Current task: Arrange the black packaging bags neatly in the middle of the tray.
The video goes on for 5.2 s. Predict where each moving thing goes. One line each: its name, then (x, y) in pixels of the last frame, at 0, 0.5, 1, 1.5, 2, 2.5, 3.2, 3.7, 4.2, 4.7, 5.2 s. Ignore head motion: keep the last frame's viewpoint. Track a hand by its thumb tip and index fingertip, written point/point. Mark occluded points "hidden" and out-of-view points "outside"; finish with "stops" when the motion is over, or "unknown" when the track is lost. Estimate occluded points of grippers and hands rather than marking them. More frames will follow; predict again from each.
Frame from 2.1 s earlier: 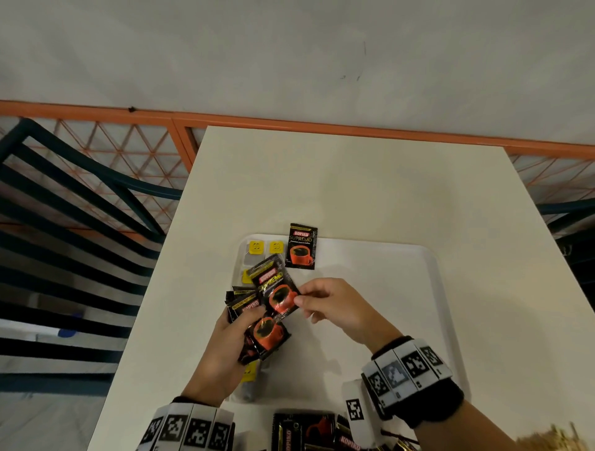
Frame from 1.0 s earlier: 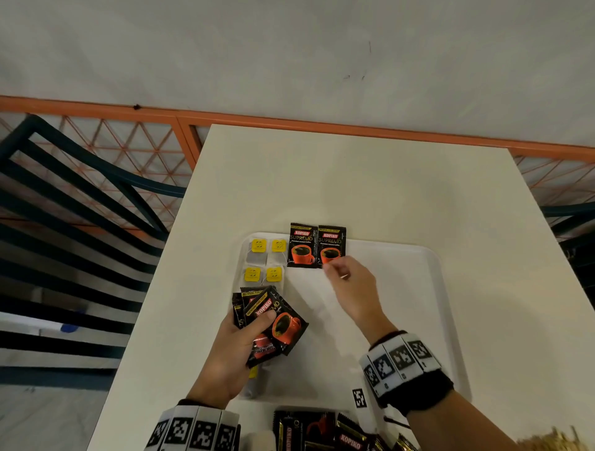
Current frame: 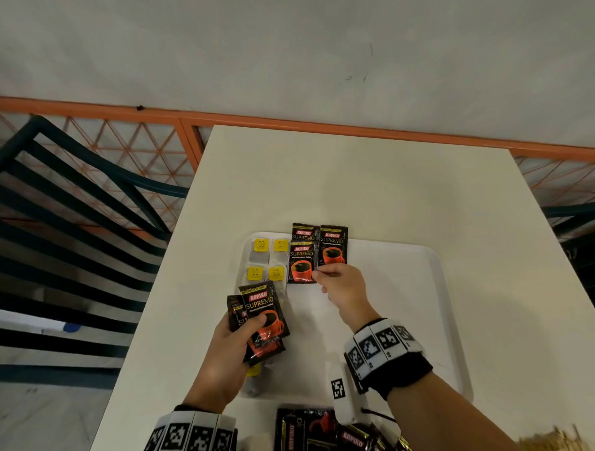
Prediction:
black coffee sachet: (265, 312) (273, 304) (293, 291) (337, 265) (333, 264) (338, 261) stops
black coffee sachet: hidden hidden (274, 327) (276, 323) (280, 320) (286, 313) (303, 282) stops
black coffee sachet: hidden hidden hidden hidden hidden (257, 334) (264, 341) (292, 372) (339, 285) stops
bunch of black coffee sachets: (321, 431) (321, 431) (321, 431) (321, 431) (321, 431) (321, 431) (321, 431) (321, 431) (346, 448) outside (342, 432)
left hand: (264, 316)/(263, 301) (273, 312)/(271, 296) (275, 313)/(281, 301) (273, 311)/(278, 302) (277, 309)/(278, 298) (261, 317)/(271, 308) (264, 336)/(266, 320) (297, 369)/(290, 356) outside/(325, 399) outside/(336, 412) outside/(320, 418)
right hand: (314, 271)/(316, 268) (302, 274)/(300, 284) (308, 310)/(303, 305) (348, 278)/(354, 274) (342, 270)/(345, 267) (299, 320)/(293, 316) (313, 286)/(320, 283) (309, 357)/(302, 355) (348, 298)/(350, 295) (359, 334)/(365, 336) outside/(389, 434)

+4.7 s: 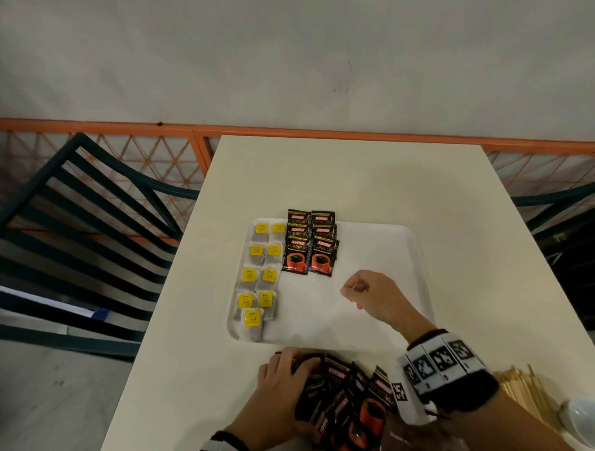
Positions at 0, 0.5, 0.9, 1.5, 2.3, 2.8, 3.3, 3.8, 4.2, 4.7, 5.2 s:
bunch of black coffee sachets: (342, 402) (337, 393) (327, 390) (326, 377) (323, 376) (324, 362) (322, 361) (296, 360) (253, 324) (251, 319) (238, 313)
black coffee sachet: hidden hidden hidden hidden hidden hidden (356, 410) (324, 434) (286, 368) (281, 353) (273, 324)
left hand: (326, 431)/(322, 351) (324, 429)/(311, 358) (319, 415)/(314, 365) (329, 395)/(333, 368) (313, 378)/(315, 345) (306, 351)/(313, 325) (322, 352)/(320, 330) (299, 395)/(323, 370) (266, 358)/(284, 327) (272, 342)/(269, 309) (258, 324)/(257, 303)
right hand: (340, 287)/(345, 290) (365, 412)/(368, 370) (342, 424)/(344, 373) (335, 394)/(333, 368) (336, 388)/(323, 357) (322, 386)/(331, 338) (325, 388)/(323, 350) (298, 391)/(290, 338) (281, 343)/(304, 330) (276, 340)/(288, 290) (293, 327)/(291, 324)

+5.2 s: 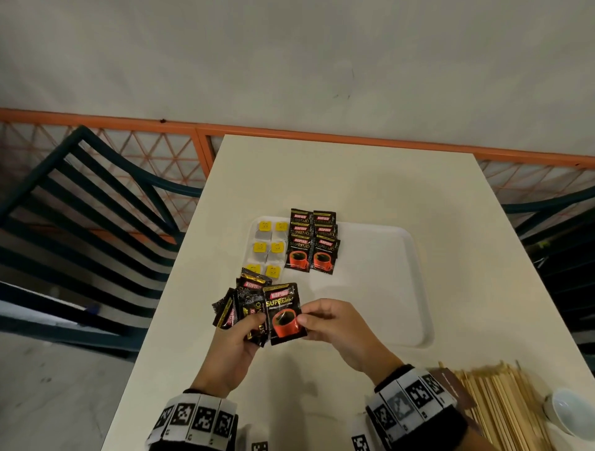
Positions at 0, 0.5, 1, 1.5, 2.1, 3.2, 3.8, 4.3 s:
black coffee sachet: (284, 313) (300, 262) (297, 260) (296, 252) stops
black coffee sachet: hidden (255, 290) (264, 289) (281, 296) (326, 260) (322, 253) stops
black coffee sachet: hidden hidden hidden hidden (257, 307) (270, 319) (285, 285) (294, 280)
left hand: (265, 316)/(265, 295) (248, 309)/(245, 286) (255, 307)/(250, 284) (258, 302)/(259, 284) (259, 305)/(254, 288) (262, 304)/(271, 294) (246, 314)/(250, 298) (254, 314)/(248, 296)
right hand: (299, 319)/(298, 316) (310, 273)/(312, 270) (306, 260)/(309, 264) (289, 304)/(287, 292) (337, 277)/(339, 274) (279, 310)/(279, 300) (298, 296)/(296, 295) (302, 289)/(306, 291)

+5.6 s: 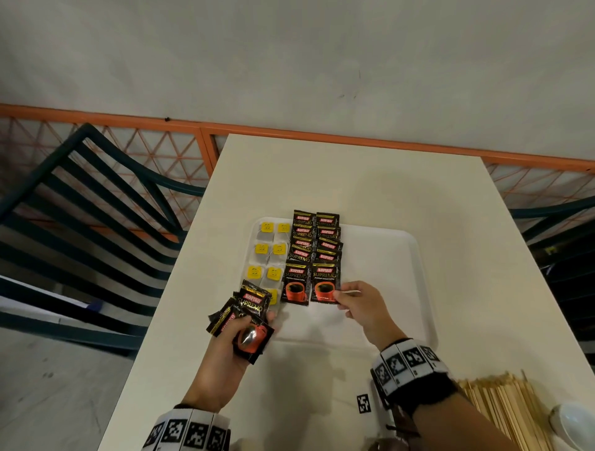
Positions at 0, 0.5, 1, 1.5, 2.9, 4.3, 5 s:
bunch of black coffee sachets: (243, 319) (249, 321) (256, 322) (258, 325) (253, 331) (238, 327) (285, 315)
black coffee sachet: (324, 283) (325, 276) (326, 267) stops
black coffee sachet: (244, 330) (247, 334) (255, 337) (268, 339) (324, 281) stops
black coffee sachet: hidden hidden hidden hidden (274, 306) (294, 290) (294, 290)
black coffee sachet: hidden hidden hidden hidden (264, 345) (266, 324) (327, 303)
left hand: (252, 319)/(264, 303) (253, 321)/(265, 305) (265, 323)/(272, 308) (267, 332)/(277, 316) (262, 335)/(272, 318) (257, 325)/(264, 314) (285, 318)/(281, 306)
right hand: (335, 292)/(340, 289) (333, 284)/(340, 282) (311, 285)/(311, 292) (281, 336)/(285, 333) (277, 317)/(284, 318) (275, 329)/(279, 330) (337, 308)/(341, 307)

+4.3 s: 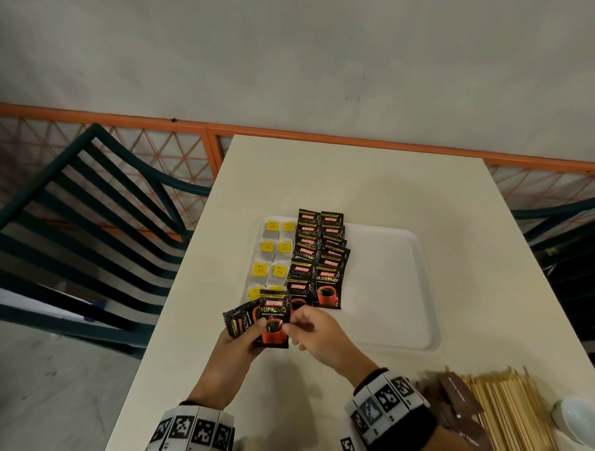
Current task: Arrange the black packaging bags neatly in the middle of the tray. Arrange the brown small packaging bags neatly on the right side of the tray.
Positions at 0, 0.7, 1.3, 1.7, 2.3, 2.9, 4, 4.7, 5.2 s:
bunch of black coffee sachets: (245, 322) (288, 311) (305, 315) (304, 304) (293, 299) stops
black coffee sachet: (273, 319) (332, 300) (330, 304) (330, 299) stops
bunch of brown sugar sachets: (444, 409) (444, 409) (444, 409) (444, 409) (413, 441) (411, 417) (408, 356) (393, 380) (326, 387)
bunch of brown sugar sachets: (460, 395) (460, 395) (460, 395) (460, 395) (449, 440) (462, 436) (431, 441) (431, 441) (399, 418)
left hand: (265, 320)/(271, 309) (291, 313)/(288, 302) (309, 305)/(309, 278) (315, 325)/(321, 313) outside/(390, 391) (391, 422)/(383, 368) (364, 328)/(386, 324) (399, 365)/(369, 314) (321, 359)/(316, 332)
right hand: (282, 324)/(286, 325) (342, 305)/(346, 303) (340, 309)/(344, 308) (361, 332)/(361, 332) outside/(440, 392) (445, 403)/(442, 400) (390, 326)/(405, 317) (377, 357)/(387, 346) (411, 444)/(406, 362)

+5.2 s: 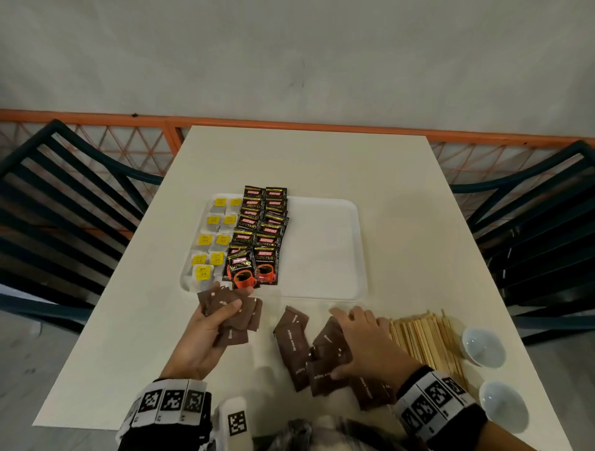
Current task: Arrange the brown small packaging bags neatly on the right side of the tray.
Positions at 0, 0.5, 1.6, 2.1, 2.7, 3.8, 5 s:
bunch of brown sugar sachets: (230, 313) (225, 320) (275, 294) (259, 304) (223, 272) (241, 255) (253, 246)
bunch of brown sugar sachets: (318, 353) (305, 341) (297, 359) stops
left hand: (239, 301)/(240, 281) (235, 315)/(234, 283) (284, 305)/(284, 279) (277, 305)/(285, 278) (251, 263)/(255, 263) (250, 259)/(263, 249) (270, 250)/(271, 241)
right hand: (327, 374)/(330, 308) (327, 342)/(325, 328) (286, 295)/(287, 295) (249, 357)/(253, 257) (214, 304)/(215, 244) (255, 258)/(255, 217) (273, 243)/(272, 238)

